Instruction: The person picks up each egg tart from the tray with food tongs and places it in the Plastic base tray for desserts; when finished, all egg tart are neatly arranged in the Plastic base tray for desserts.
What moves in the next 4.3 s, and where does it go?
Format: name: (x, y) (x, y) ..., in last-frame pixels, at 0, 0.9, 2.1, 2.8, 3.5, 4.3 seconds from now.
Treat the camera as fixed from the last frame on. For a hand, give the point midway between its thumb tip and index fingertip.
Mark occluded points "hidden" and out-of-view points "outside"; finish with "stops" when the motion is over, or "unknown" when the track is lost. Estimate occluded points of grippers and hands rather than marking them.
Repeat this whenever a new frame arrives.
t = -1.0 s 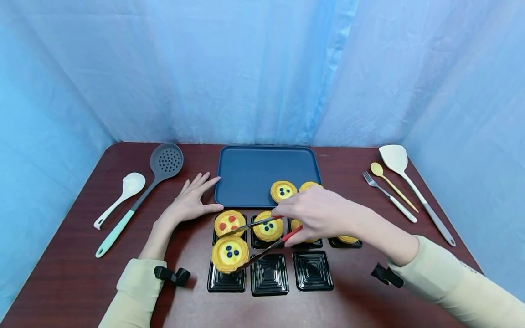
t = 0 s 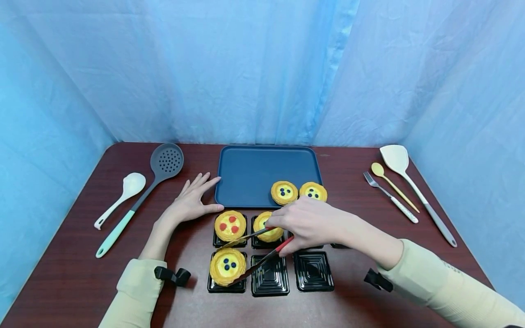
metal tongs with red handles: (264, 243) (264, 244) (264, 244) (264, 244) (301, 193) (320, 185)
right hand: (278, 241) (278, 242) (278, 242) (278, 242) (315, 196) (335, 189)

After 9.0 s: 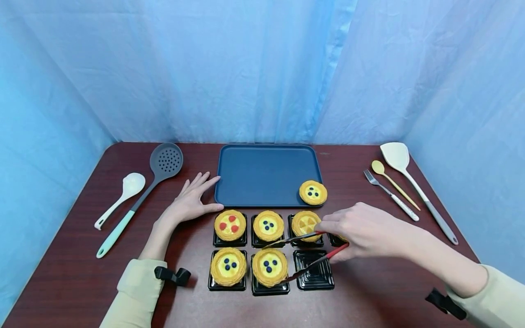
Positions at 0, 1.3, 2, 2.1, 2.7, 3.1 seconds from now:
metal tongs with red handles: (312, 248) (311, 252) (311, 252) (311, 252) (318, 238) (348, 191)
right hand: (326, 247) (325, 250) (325, 250) (325, 250) (332, 235) (359, 197)

